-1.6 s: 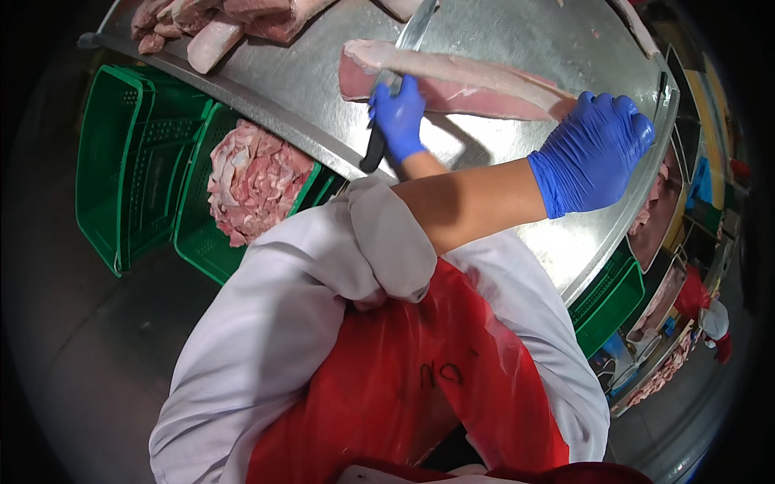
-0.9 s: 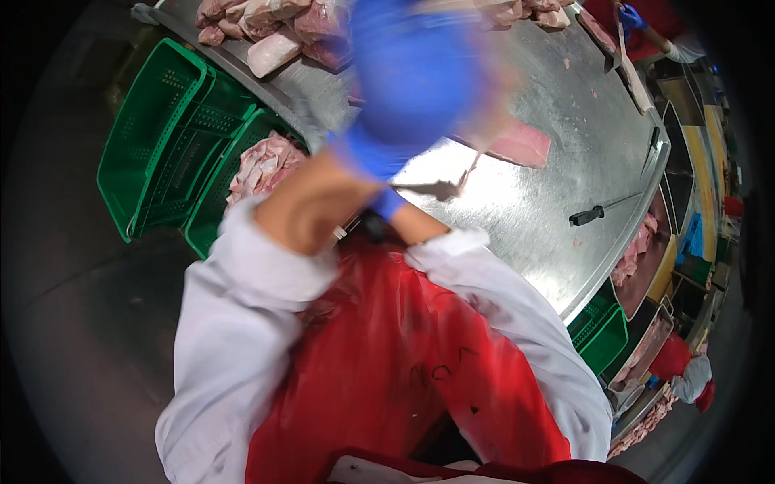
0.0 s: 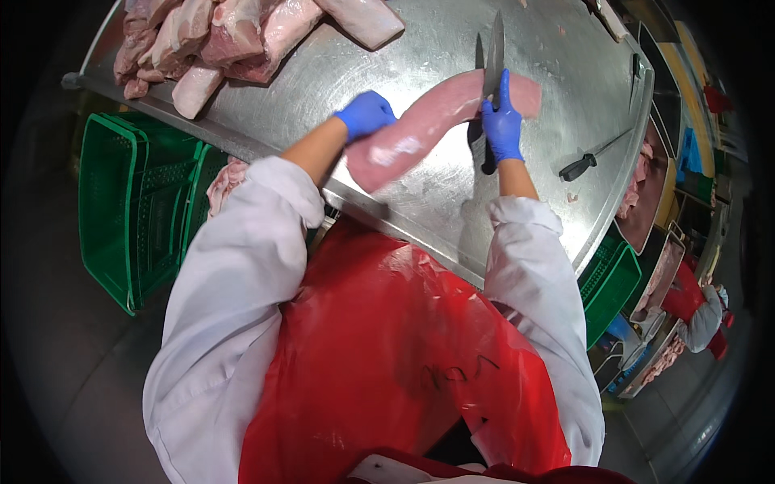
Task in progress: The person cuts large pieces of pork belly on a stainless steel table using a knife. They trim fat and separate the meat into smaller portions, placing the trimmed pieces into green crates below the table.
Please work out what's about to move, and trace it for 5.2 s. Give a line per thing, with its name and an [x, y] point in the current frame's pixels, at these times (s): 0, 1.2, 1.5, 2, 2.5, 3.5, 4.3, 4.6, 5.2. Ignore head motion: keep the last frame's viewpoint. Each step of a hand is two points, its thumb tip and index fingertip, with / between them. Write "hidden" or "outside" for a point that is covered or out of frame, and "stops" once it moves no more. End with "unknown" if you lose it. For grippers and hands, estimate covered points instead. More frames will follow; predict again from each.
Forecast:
large black-handled knife: [492, 87] [469, 124] [473, 241] [467, 122] [471, 162] [470, 172] [468, 261] [478, 174] [523, 238]
lean pink pork loin: [436, 115] [475, 128] [475, 128] [475, 128] [475, 128] [475, 128] [475, 128] [466, 146] [459, 141]
left hand: [390, 122]/[390, 124] [401, 107]/[399, 109] [429, 89]/[422, 91] [456, 110]/[447, 117] [458, 116]/[457, 116] [215, 232]/[201, 231] [313, 166]/[297, 153] [436, 168]/[422, 154] [435, 182]/[413, 177]
right hand: [488, 99]/[507, 71] [463, 133]/[479, 97] [476, 280]/[495, 231] [469, 143]/[482, 107] [474, 177]/[475, 139] [485, 191]/[482, 161] [486, 268]/[482, 235] [486, 196]/[489, 160] [519, 254]/[526, 218]

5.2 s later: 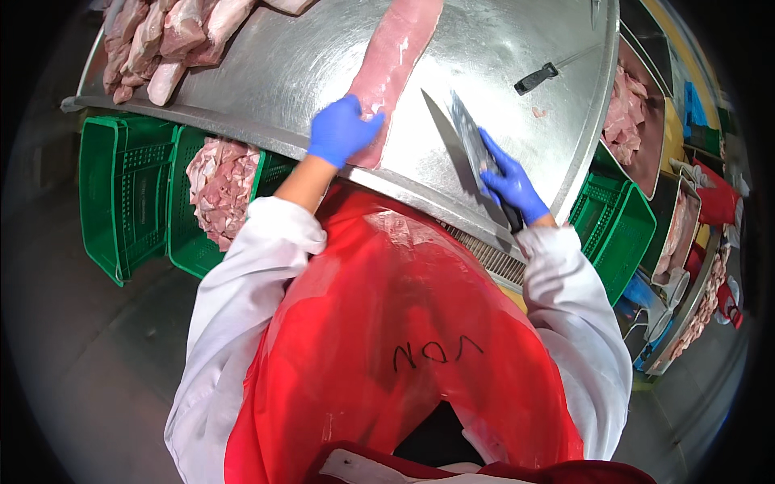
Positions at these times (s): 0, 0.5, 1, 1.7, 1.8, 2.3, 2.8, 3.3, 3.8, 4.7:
large black-handled knife: [481, 157] [397, 90] [403, 157] [388, 39] [395, 56] [455, 161] [502, 217] [517, 166] [490, 158] [504, 170]
lean pink pork loin: [390, 70] [389, 67] [389, 64] [390, 65] [393, 61] [404, 26] [395, 36] hidden outside outside
left hand: [367, 110]/[347, 111] [353, 110]/[340, 114] [336, 117]/[331, 124] [377, 118]/[354, 80] [374, 107]/[354, 70] outside [419, 38]/[404, 20] unknown
right hand: [479, 175]/[480, 135] [399, 105]/[401, 69] [409, 162]/[382, 128] [405, 61]/[397, 27] [412, 81]/[400, 48] [459, 188]/[469, 152] [485, 231]/[514, 215] [501, 186]/[532, 168] [474, 186]/[505, 162] [492, 192]/[518, 170]

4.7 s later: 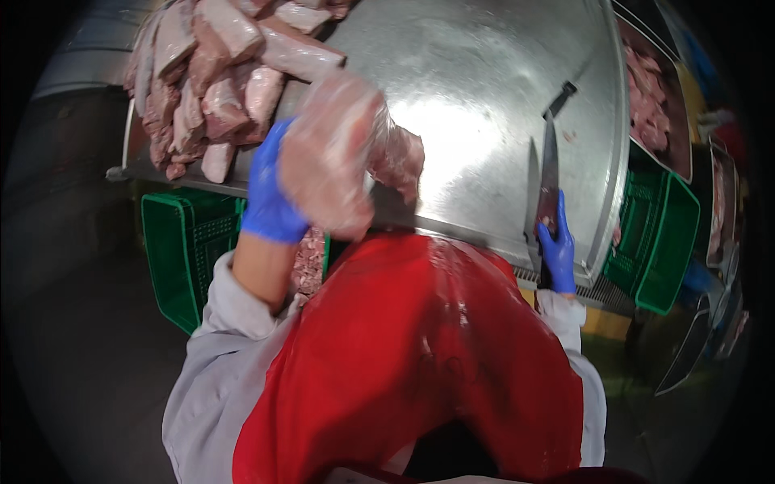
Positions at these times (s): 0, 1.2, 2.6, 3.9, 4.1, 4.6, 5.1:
large black-handled knife: [549, 200] [573, 186] [578, 141] [497, 157] [471, 127] [448, 180] [449, 105]
fat-covered pork loin: [349, 148] [463, 108] [436, 108] [420, 124] stops
thin strip of pink meat: hidden hidden hidden [489, 71] [496, 70] [441, 58] [420, 90]
left hand: [322, 141]/[327, 111] [472, 144]/[433, 101] [529, 98]/[513, 84] [499, 56]/[491, 59] [505, 55]/[496, 56] [433, 14]/[429, 17] [411, 94]/[415, 79]
right hand: [542, 224]/[561, 196] [558, 197]/[585, 179] [566, 151]/[590, 133] [497, 167]/[494, 128] [474, 143]/[479, 107] [449, 181]/[463, 145] [440, 112]/[453, 85]

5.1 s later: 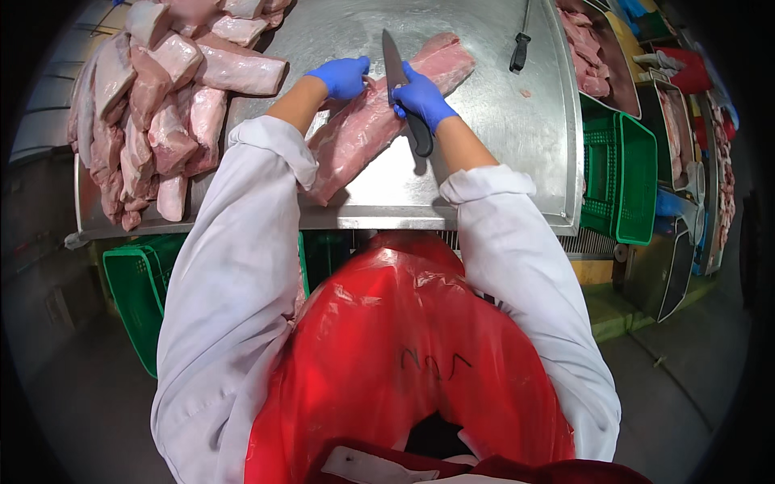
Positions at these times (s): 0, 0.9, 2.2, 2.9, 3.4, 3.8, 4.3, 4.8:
large black-handled knife: [400, 91] [400, 166] [303, 196] [335, 136] [496, 179] [547, 192] [466, 85] [601, 155]
fat-covered pork loin: [378, 116] [378, 116] [378, 116] [378, 116] [344, 100] [406, 140] [415, 137] [430, 131]
thin strip of pink meat: [367, 82] [345, 101] [142, 238] [210, 300] hidden hidden hidden hidden
left hand: [360, 87]/[361, 72] [342, 69]/[344, 66] [100, 243]/[92, 223] [180, 294]/[159, 277] [323, 145]/[311, 125] [391, 181]/[384, 160] [418, 235]/[409, 194] [473, 150]/[474, 125]
right hand: [393, 98]/[400, 71] [396, 166]/[385, 125] [311, 203]/[295, 173] [338, 146]/[335, 109] [490, 198]/[511, 161] [534, 205]/[556, 179] [466, 93]/[468, 71] [597, 158]/[600, 145]

